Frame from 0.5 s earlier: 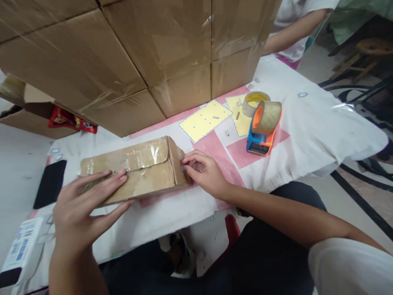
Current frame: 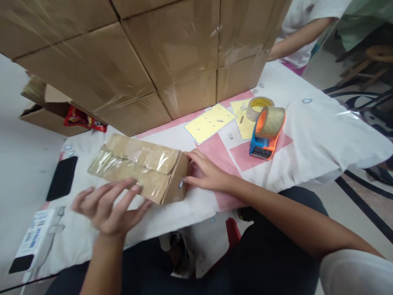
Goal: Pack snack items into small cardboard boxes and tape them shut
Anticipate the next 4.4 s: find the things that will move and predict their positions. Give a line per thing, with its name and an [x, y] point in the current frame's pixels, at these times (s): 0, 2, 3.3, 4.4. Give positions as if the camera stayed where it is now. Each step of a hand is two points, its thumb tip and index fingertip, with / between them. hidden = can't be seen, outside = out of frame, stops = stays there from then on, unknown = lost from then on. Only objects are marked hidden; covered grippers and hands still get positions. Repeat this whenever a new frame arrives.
taped small cardboard box: [140, 168] [157, 149] [310, 83] [298, 71]
left hand: [147, 194]/[139, 187] [195, 182]/[171, 201] [326, 107]/[347, 83] [320, 88]/[333, 65]
right hand: [183, 180]/[179, 158] [198, 190]/[205, 156] [328, 121]/[335, 111] [312, 122]/[317, 115]

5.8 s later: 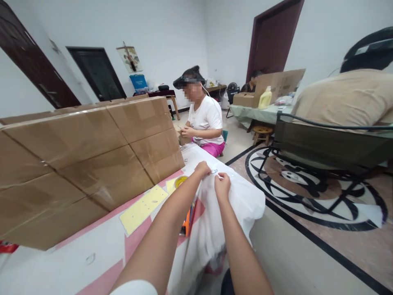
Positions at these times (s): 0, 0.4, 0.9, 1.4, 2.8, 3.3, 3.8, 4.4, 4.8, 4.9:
small cardboard box with flaps: hidden outside outside outside hidden outside outside [9, 284] outside outside
red snack packet: [7, 247] [7, 247] [7, 247] outside outside outside [87, 288] outside outside outside
left hand: [212, 167]/[209, 165] [150, 183]/[150, 187] outside outside unknown
right hand: [217, 176]/[217, 174] [211, 171]/[210, 180] [16, 288]/[31, 294] outside outside outside outside outside/[67, 280] outside outside

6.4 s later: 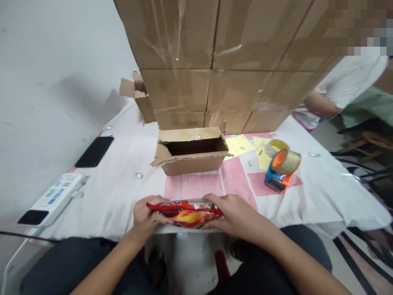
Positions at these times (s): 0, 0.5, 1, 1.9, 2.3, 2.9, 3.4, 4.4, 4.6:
small cardboard box with flaps: [192, 152] [192, 152] [192, 152] [192, 152] [198, 154] [194, 150] [192, 153] [188, 162] [188, 160]
red snack packet: [185, 213] [187, 224] [210, 224] [213, 215] [221, 206] [216, 202] [221, 195] [224, 194] [224, 194]
right hand: [206, 225]/[205, 203] [192, 262]/[194, 223] [209, 225]/[205, 211] [211, 218]/[208, 208] [216, 206]/[212, 196] [211, 204]/[211, 191] [225, 185]/[220, 178] [228, 185]/[223, 175] [229, 185]/[224, 175]

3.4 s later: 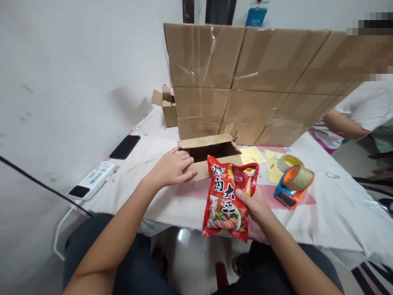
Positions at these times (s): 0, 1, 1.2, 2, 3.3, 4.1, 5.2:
small cardboard box with flaps: [208, 157] [204, 163] [204, 162] [204, 162] [200, 172] [203, 167] [208, 164]
red snack packet: [229, 197] [232, 197] [232, 197] [316, 154] [202, 167] hidden hidden
left hand: [196, 172]/[189, 171] [180, 168]/[187, 167] [179, 170]/[180, 175] [178, 165]/[184, 144] [178, 161]/[188, 154] [185, 161]/[179, 132] [200, 174]/[197, 169]
right hand: [234, 187]/[229, 182] [237, 188]/[233, 180] [237, 188]/[234, 180] [292, 169]/[284, 149] [236, 164]/[233, 160] [243, 160]/[236, 152] [314, 180]/[320, 180]

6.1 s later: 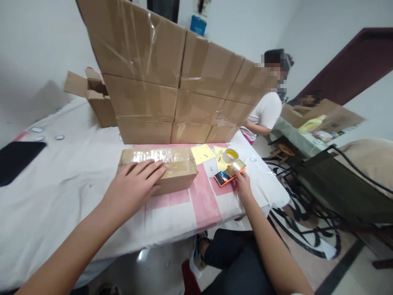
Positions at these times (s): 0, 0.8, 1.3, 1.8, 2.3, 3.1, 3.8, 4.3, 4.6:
orange and blue tape dispenser: [230, 173] [212, 186] [202, 196] [200, 193] [206, 192] [213, 193] [210, 199] [209, 204] [208, 202]
strip of clear tape: hidden hidden hidden hidden [204, 214] [205, 218] [203, 224] [205, 229] [207, 228]
left hand: [157, 181]/[167, 168] [179, 200]/[186, 187] [197, 207]/[199, 212] [199, 209]/[199, 220] [207, 219]/[205, 233] [206, 222]/[200, 236] [204, 225]/[207, 230] [206, 230]/[208, 237] [206, 226]/[208, 234]
right hand: [234, 169]/[233, 168] [221, 176]/[217, 173] [213, 190]/[200, 188] [211, 187]/[199, 187] [213, 180]/[210, 188] [223, 176]/[218, 182] [223, 179]/[218, 183] [221, 181]/[214, 186] [218, 181]/[210, 187]

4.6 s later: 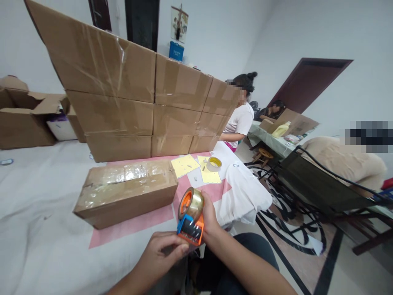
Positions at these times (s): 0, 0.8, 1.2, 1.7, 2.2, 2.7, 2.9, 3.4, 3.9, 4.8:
small cardboard box with flaps: [127, 192] [127, 192] [127, 192] [127, 192] [131, 185] stops
orange and blue tape dispenser: [191, 216] [210, 193] [207, 186] [199, 180] [199, 180] [199, 180] [199, 180] [208, 185] [234, 181] [238, 178]
strip of clear tape: [189, 246] [178, 223] [172, 212] [175, 203] [151, 171] [147, 171] [156, 169] hidden hidden hidden
left hand: [188, 243]/[191, 252] [190, 257]/[187, 266] [172, 213]/[172, 208] [168, 216]/[163, 196] [138, 198]/[115, 161] [143, 202]/[150, 181] [149, 208]/[154, 185] [148, 204]/[155, 186] stops
right hand: [200, 191]/[191, 199] [220, 170]/[213, 177] [213, 171]/[211, 177] [182, 198]/[181, 198] [155, 167]/[160, 174] [149, 171]/[152, 172] [153, 168]/[161, 159] [207, 171]/[218, 166] [235, 171]/[238, 164] [209, 166]/[205, 164]

